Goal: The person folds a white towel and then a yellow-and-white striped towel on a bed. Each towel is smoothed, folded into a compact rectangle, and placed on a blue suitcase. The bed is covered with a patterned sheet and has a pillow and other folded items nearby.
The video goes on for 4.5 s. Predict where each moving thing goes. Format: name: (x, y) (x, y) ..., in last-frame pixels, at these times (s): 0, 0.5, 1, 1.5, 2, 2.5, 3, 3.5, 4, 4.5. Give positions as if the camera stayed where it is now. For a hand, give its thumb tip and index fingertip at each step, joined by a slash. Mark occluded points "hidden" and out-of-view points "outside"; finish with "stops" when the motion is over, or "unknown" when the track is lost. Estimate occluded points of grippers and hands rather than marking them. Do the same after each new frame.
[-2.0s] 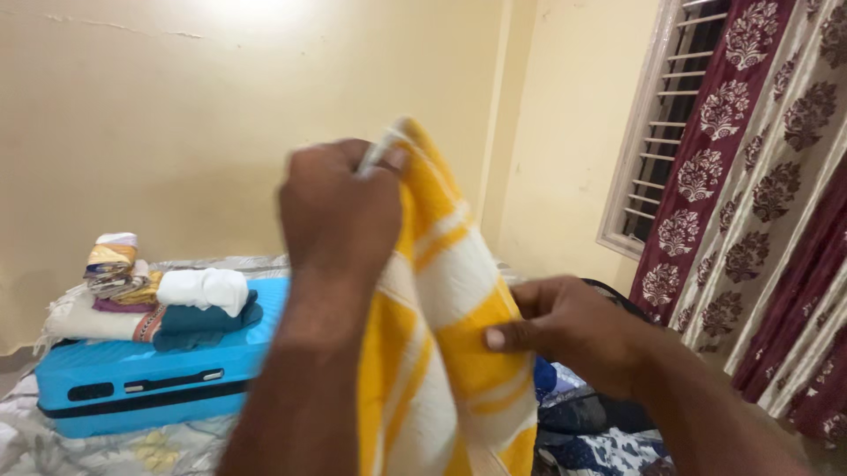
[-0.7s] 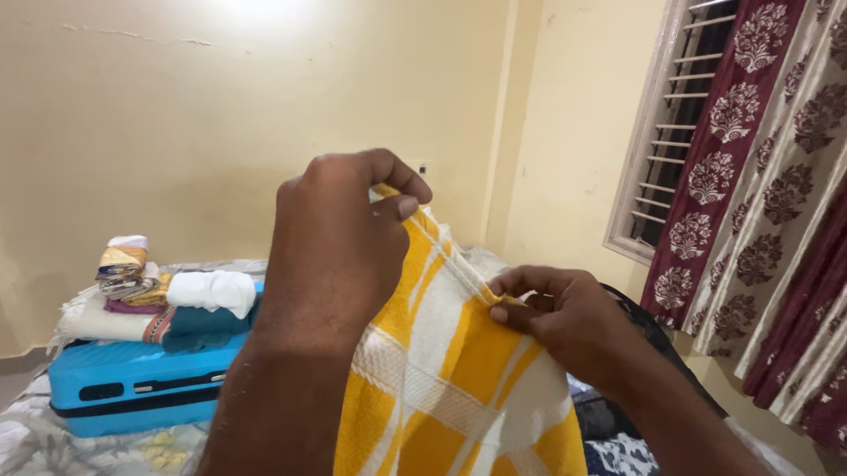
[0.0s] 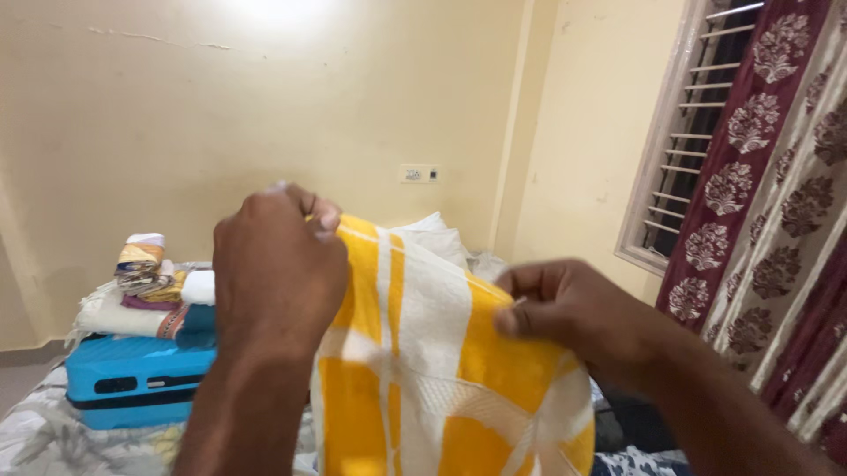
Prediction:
yellow-and-white striped towel: (437, 370) (474, 382) (449, 359) (421, 371) (455, 401) (455, 415) (485, 423) (501, 373) (504, 381) (527, 414)
left hand: (317, 227)/(325, 226) (439, 263)/(392, 235) (380, 226)/(368, 244) (266, 249)/(260, 262) (421, 279)/(392, 313) (480, 295)/(474, 313) (479, 283)/(483, 270) (459, 202)/(498, 176) (506, 184)/(536, 160) (429, 216)/(442, 152)
right hand: (493, 311)/(488, 328) (508, 299)/(518, 305) (546, 355)/(522, 345) (562, 351)/(573, 373) (491, 301)/(494, 323) (495, 284)/(478, 303) (518, 249)/(482, 306) (585, 373)/(564, 326) (591, 342)/(580, 349) (676, 346)/(674, 337)

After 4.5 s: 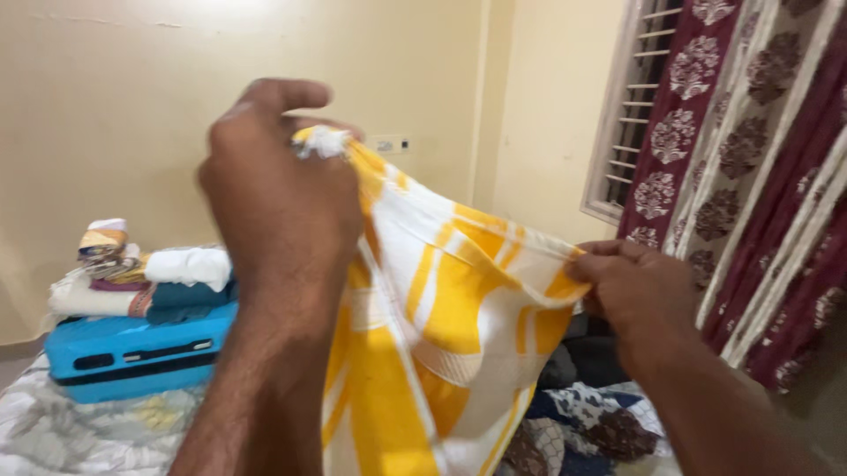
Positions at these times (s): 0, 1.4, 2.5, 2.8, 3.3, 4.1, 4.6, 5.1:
yellow-and-white striped towel: (430, 324) outside (665, 340) (644, 326) (629, 347) (637, 360) (614, 342) (596, 334)
left hand: (315, 154)/(318, 98) outside (526, 167)/(557, 153) (524, 176)/(556, 153) (527, 173)/(558, 161) (521, 177)/(555, 166) (530, 212)/(538, 182) (515, 183)/(500, 197)
right hand: (571, 266)/(572, 259) outside outside outside outside outside outside outside

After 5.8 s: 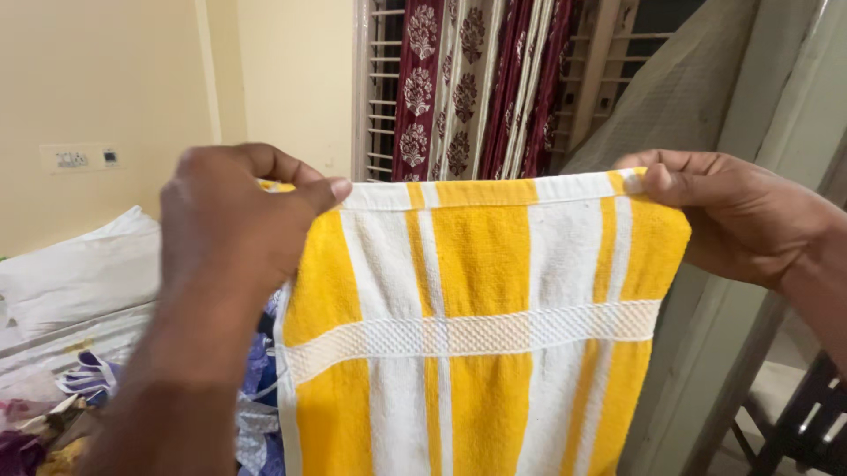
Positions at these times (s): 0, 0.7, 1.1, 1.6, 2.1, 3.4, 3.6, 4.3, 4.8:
yellow-and-white striped towel: (470, 337) (474, 360) (510, 337) (500, 388) (495, 336) (496, 312) (496, 308) (505, 326) (504, 300)
left hand: (336, 194)/(313, 204) (370, 242)/(349, 261) (466, 177)/(434, 172) (501, 177)/(472, 166) (501, 191)/(489, 136) (484, 212)/(473, 222) (475, 262)/(471, 261) (466, 225)/(476, 242) (487, 235)/(474, 215)
right hand: (623, 175)/(614, 194) (593, 226)/(585, 231) (527, 198)/(542, 207) (529, 171)/(519, 188) (520, 163)/(525, 179) (542, 253)/(529, 252) (549, 242)/(534, 235) (560, 230)/(549, 257) (567, 255)/(545, 238)

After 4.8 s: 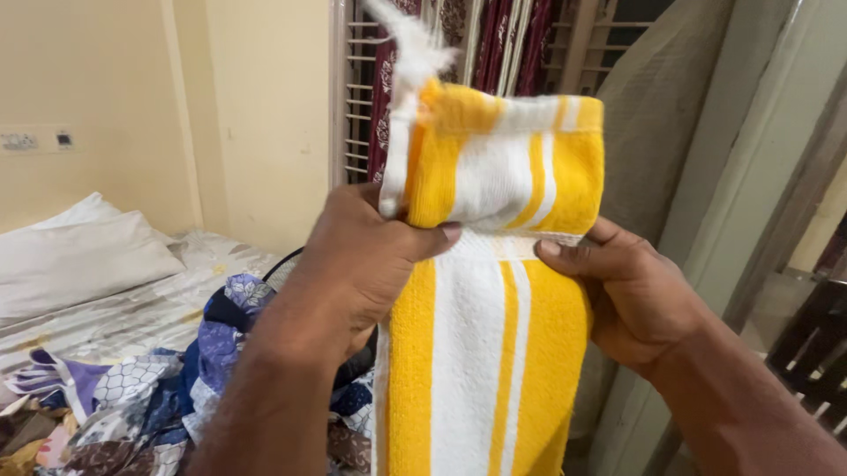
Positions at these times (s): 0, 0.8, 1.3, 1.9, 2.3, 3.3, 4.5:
yellow-and-white striped towel: (487, 291) (489, 331) (473, 311) (482, 290) (492, 310) (485, 334) (508, 322)
left hand: (471, 225)/(458, 204) (459, 274)/(427, 264) (456, 222)/(433, 212) (454, 247)/(457, 225) (462, 279)/(472, 271) (403, 159)/(469, 266) (462, 223)/(439, 197)
right hand: (550, 246)/(530, 228) (575, 220)/(558, 217) (543, 238)/(526, 234) (555, 236)/(537, 206) (556, 232)/(547, 203) (572, 253)/(576, 252) (566, 245)/(523, 247)

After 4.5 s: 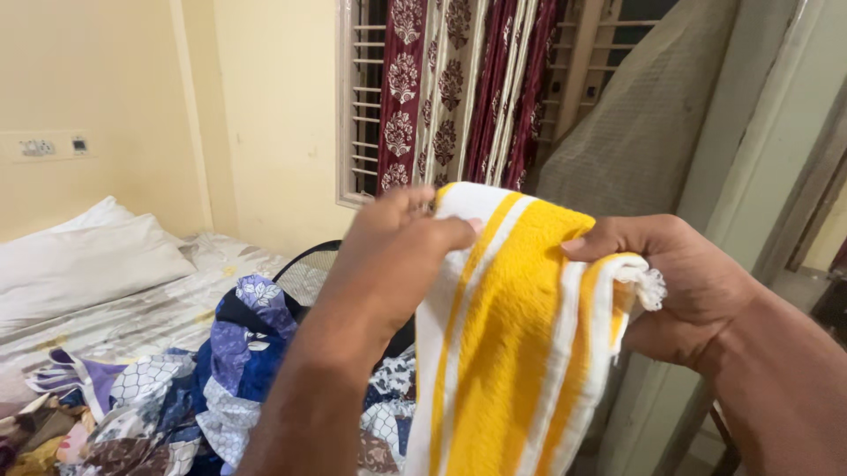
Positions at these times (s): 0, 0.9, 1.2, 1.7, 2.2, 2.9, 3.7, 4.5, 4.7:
yellow-and-white striped towel: (516, 324) (492, 357) (497, 347) (490, 338) (475, 329) (472, 314) (493, 328) (487, 305) (492, 300)
left hand: (469, 226)/(445, 200) (453, 238)/(432, 265) (477, 350)/(425, 197) (479, 293)/(441, 243) (482, 260)/(460, 260) (421, 192)/(399, 244) (434, 321)/(426, 153) (438, 214)/(407, 218) (425, 194)/(394, 203)
right hand: (573, 247)/(529, 249) (542, 249)/(536, 284) (554, 253)/(534, 288) (547, 225)/(539, 248) (537, 264)/(528, 241) (546, 227)/(523, 259) (560, 228)/(537, 255) (525, 247)/(515, 252) (548, 233)/(538, 242)

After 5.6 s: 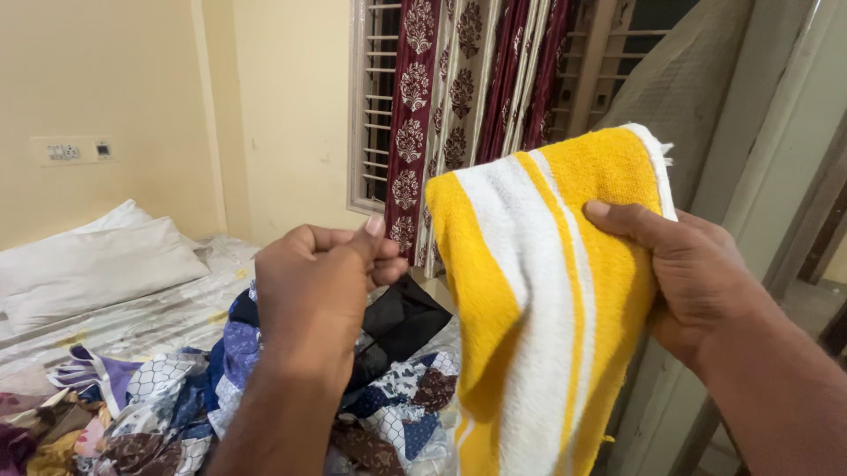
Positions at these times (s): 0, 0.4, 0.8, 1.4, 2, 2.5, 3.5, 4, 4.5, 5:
yellow-and-white striped towel: (549, 291) (536, 292) (535, 292) (500, 314) (479, 276) (500, 295) (463, 275) (452, 296) (502, 301) (483, 313)
left hand: (376, 221)/(377, 244) (482, 254)/(473, 270) (477, 240)/(459, 241) (468, 246)/(407, 211) (486, 181)/(426, 161) (489, 190)/(469, 192) (401, 153)/(405, 196) (344, 171)/(358, 211) (436, 185)/(442, 203) (424, 290)/(387, 180)
right hand: (593, 205)/(597, 218) (577, 203)/(589, 201) (595, 188)/(593, 212) (573, 202)/(572, 211) (576, 222)/(548, 208) (578, 231)/(535, 233) (521, 207)/(524, 235) (542, 211)/(535, 233) (560, 208)/(552, 241) (568, 223)/(544, 239)

